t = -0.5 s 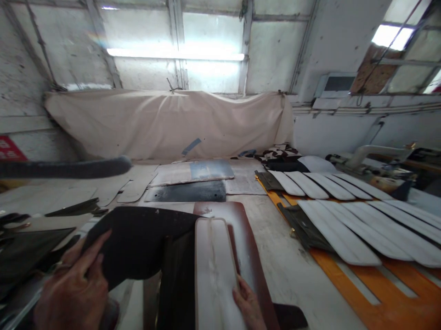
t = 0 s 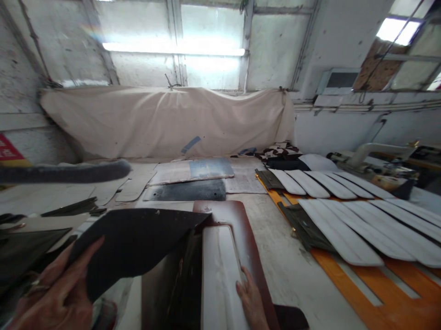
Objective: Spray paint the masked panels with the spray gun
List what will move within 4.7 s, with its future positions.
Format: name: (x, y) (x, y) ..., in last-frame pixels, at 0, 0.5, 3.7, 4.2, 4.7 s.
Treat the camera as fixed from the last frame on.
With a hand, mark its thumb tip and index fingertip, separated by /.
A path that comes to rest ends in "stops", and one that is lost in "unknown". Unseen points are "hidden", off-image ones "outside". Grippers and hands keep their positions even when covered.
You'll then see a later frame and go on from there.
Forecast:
white panel with olive fabric attached: (223, 275) (223, 276) (232, 284) (227, 285) (220, 267)
right hand: (240, 279)/(242, 266) (243, 281)/(242, 267) (227, 261)/(224, 251) (215, 265)/(214, 249) (208, 266)/(210, 253)

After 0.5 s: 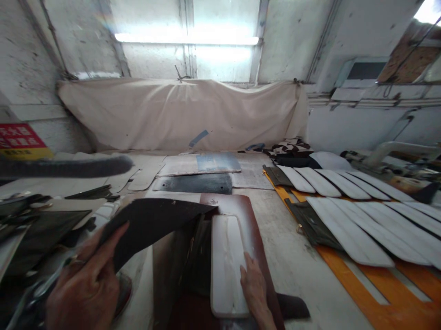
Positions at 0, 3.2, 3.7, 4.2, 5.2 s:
white panel with olive fabric attached: (228, 263) (237, 270) (232, 270) (226, 254) (227, 263)
right hand: (248, 268)/(247, 256) (233, 249)/(230, 240) (221, 252)/(220, 238) (215, 252)/(216, 241) (212, 252)/(213, 243)

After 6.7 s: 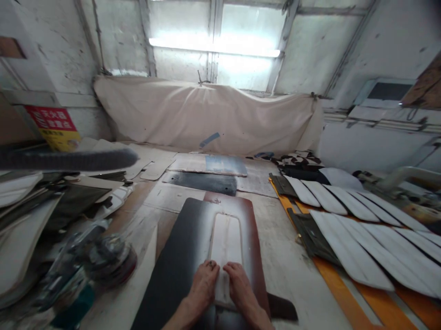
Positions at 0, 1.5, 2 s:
left hand: (214, 285)/(220, 276) (210, 307)/(223, 290) (217, 306)/(223, 288)
right hand: (234, 279)/(222, 271) (273, 307)/(259, 297) (238, 286)/(226, 282)

